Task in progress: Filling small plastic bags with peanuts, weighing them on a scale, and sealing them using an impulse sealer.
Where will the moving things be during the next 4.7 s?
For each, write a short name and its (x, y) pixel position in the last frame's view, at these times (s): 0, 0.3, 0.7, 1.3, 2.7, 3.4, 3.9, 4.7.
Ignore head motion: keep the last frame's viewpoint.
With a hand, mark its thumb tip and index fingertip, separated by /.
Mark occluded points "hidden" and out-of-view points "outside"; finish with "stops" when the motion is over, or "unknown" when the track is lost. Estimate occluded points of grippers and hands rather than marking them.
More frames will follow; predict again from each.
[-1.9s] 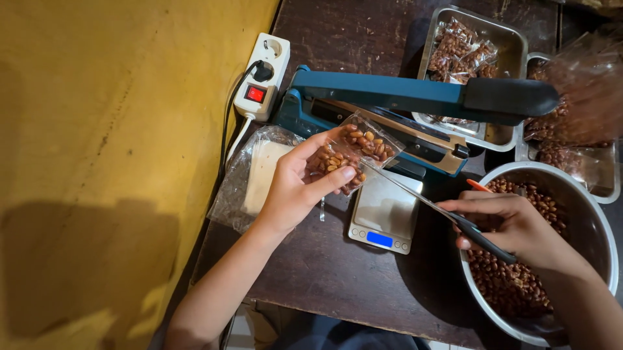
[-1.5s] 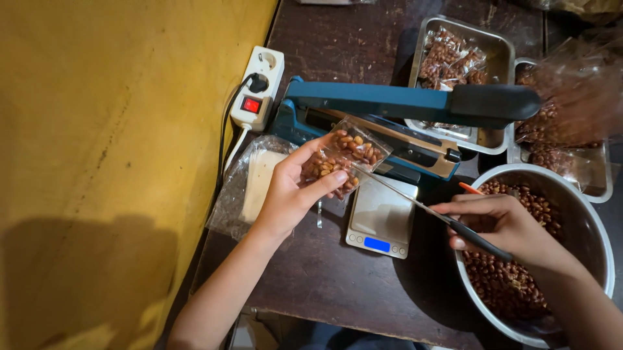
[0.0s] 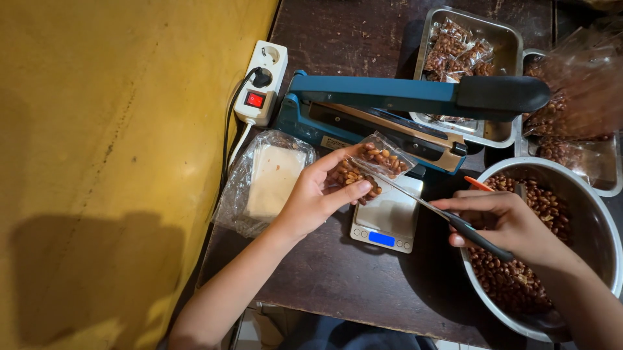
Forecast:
scissors with black and teal handles: (438, 211) (438, 211) (437, 210) (434, 210) (418, 203) (314, 192) (302, 188) (302, 188)
small sealed peanut packet: (384, 157) (384, 157) (381, 156) (385, 156) (329, 142) (347, 161) (390, 196) (605, 226)
small sealed peanut packet: (355, 180) (355, 180) (354, 180) (357, 182) (323, 170) (327, 177) (366, 197) (539, 210)
left hand: (368, 186)/(369, 150) (369, 186)/(371, 149) (367, 185)/(369, 149) (371, 188)/(373, 150) (318, 146)/(318, 139) (337, 164)/(335, 142) (378, 196)/(380, 175) (578, 229)/(565, 218)
right hand: (451, 242)/(429, 204) (450, 242)/(430, 206) (449, 241)/(429, 208) (444, 243)/(426, 203) (427, 231)/(416, 199) (328, 208)/(331, 200) (393, 217)/(388, 187) outside

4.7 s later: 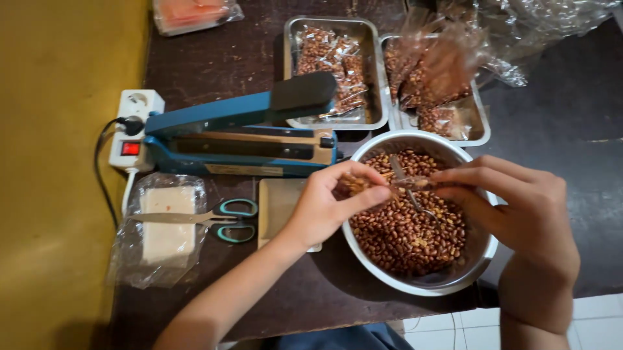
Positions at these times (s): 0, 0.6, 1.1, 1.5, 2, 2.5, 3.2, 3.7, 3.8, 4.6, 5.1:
small sealed peanut packet: (411, 184) (436, 178) (432, 191) (439, 193) (440, 195) (440, 190) (437, 189) (444, 181) (452, 195) hidden hidden
small sealed peanut packet: (358, 186) (388, 192) (389, 211) (393, 214) (395, 217) (395, 216) (392, 215) (392, 216) (392, 216) (391, 214) (399, 197)
left hand: (385, 194)/(384, 186) (412, 185)/(415, 181) (421, 201)/(420, 187) (420, 200)/(423, 190) (422, 208)/(423, 190) (420, 196)/(421, 188) (420, 197)/(420, 188) (415, 186)/(415, 176) (414, 183)/(408, 173) (408, 183)/(404, 174) (402, 170)/(403, 173)
right hand: (438, 194)/(438, 183) (462, 192)/(453, 178) (445, 198)/(450, 186) (445, 203)/(450, 192) (446, 205)/(465, 201) (449, 198)/(456, 191) (446, 198)/(454, 187) (469, 186)/(466, 171) (468, 200)/(470, 197) (443, 153)/(426, 132) (426, 203)/(422, 194)

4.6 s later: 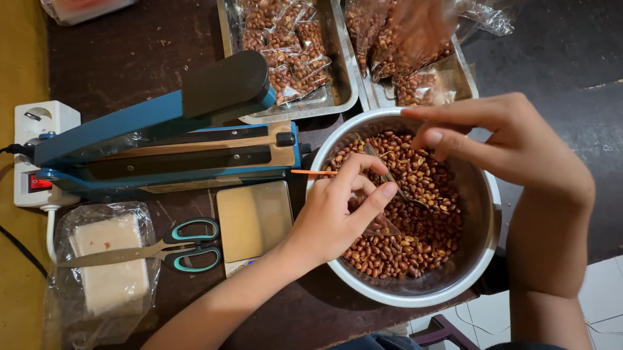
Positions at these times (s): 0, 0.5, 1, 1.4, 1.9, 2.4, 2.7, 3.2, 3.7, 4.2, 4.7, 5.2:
small sealed peanut packet: (375, 217) (382, 194) (412, 189) (341, 79) (332, 79) stops
open clear bag of peanuts: (421, 88) (421, 88) (421, 88) (421, 88) (421, 88) (421, 88) (428, 90) (502, 59) (411, 181) (391, 183) (404, 207) (408, 212)
left hand: (389, 190)/(383, 175) (379, 176)/(381, 175) (378, 179)/(382, 159) (378, 179)/(385, 173) (385, 187)/(393, 185) (399, 194)/(391, 212) (392, 190)/(392, 211) (397, 194)/(398, 194) (401, 201)/(399, 181) (387, 185)/(389, 177) (412, 212)/(405, 206) (409, 211)/(405, 209)
right hand: (429, 143)/(406, 116) (414, 207)/(409, 194) (433, 182)/(436, 188) (417, 135)/(400, 114) (451, 150)/(468, 149) (494, 94)/(496, 96) (457, 90)/(466, 96) (518, 46)/(522, 54) (449, 170)/(443, 166) (404, 194)/(409, 186) (416, 209)/(418, 209) (416, 215)/(421, 210)

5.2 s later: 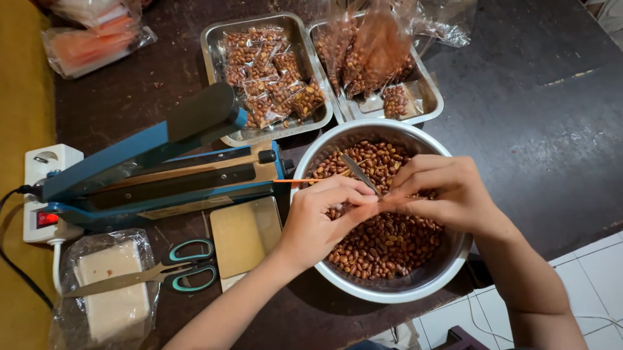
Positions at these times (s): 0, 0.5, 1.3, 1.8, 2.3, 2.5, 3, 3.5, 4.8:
left hand: (377, 205)/(374, 205) (372, 201)/(372, 196) (373, 205)/(371, 199) (372, 204)/(369, 202) (366, 202)/(369, 197) (367, 207)/(373, 195) (373, 209)/(375, 200) (372, 207)/(376, 197) (372, 197)/(380, 184)
right hand: (386, 209)/(390, 203) (381, 208)/(387, 204) (374, 210)/(381, 205) (373, 206)/(378, 203) (375, 202)/(381, 201) (376, 200)/(380, 199) (376, 212)/(383, 199) (376, 202)/(382, 202) (376, 200)/(383, 195)

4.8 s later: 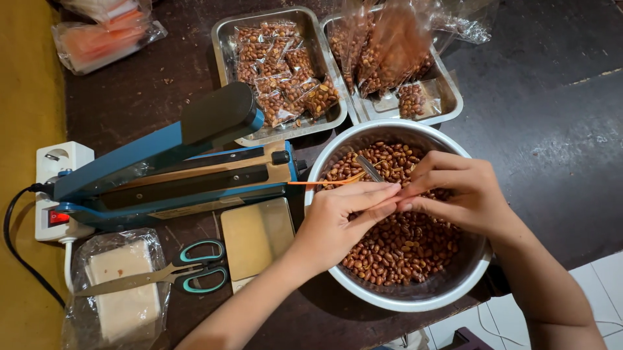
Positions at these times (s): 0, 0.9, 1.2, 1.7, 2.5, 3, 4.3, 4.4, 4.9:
open clear bag of peanuts: (394, 199) (395, 207) (393, 205) (394, 184) (395, 182) (396, 168) (215, 192) (209, 191) (169, 188)
left hand: (394, 203)/(403, 189) (397, 216)/(398, 202) (396, 208)/(400, 200) (379, 190)/(397, 183) (390, 215)/(383, 175) (388, 203)/(378, 171) (196, 217)/(201, 204) (188, 216)/(194, 204) (143, 215)/(151, 210)
right hand: (396, 205)/(404, 200) (399, 210)/(405, 207) (401, 207)/(404, 207) (412, 189)/(417, 190) (406, 186)/(410, 179) (442, 159)/(435, 176) (260, 160)/(230, 83) (234, 154)/(192, 85) (210, 125)/(195, 102)

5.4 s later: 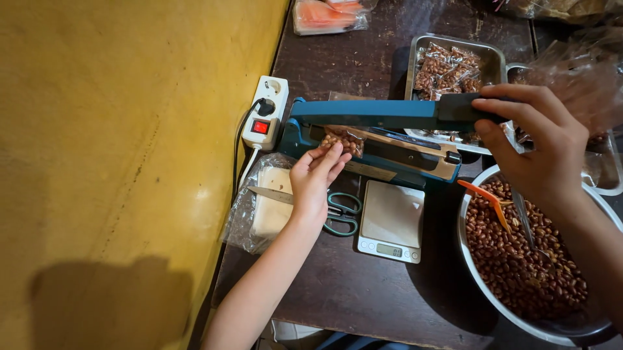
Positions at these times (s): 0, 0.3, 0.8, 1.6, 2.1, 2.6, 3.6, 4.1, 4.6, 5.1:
open clear bag of peanuts: (345, 138) (343, 138) (343, 136) (343, 137) (343, 139) (345, 139) (353, 136) (365, 130) stops
blue impulse sealer with lever arm: (394, 113) (393, 112) (390, 119) (379, 125) stops
left hand: (338, 148)/(333, 148) (337, 147)/(333, 146) (338, 147)/(333, 145) (351, 159)/(347, 159) (348, 92)/(332, 91) (354, 102)/(351, 105) (358, 93)/(351, 104) (380, 94)/(384, 92) (423, 139)/(436, 134) (407, 149)/(437, 132)
right hand: (482, 116)/(480, 102) (482, 116)/(479, 102) (474, 131)/(472, 117) (467, 148)/(465, 136) (464, 145)/(466, 141) (466, 146)/(467, 140) (467, 150)/(466, 142) (465, 147)/(468, 147) (469, 147)/(466, 145) (477, 150)/(473, 145)

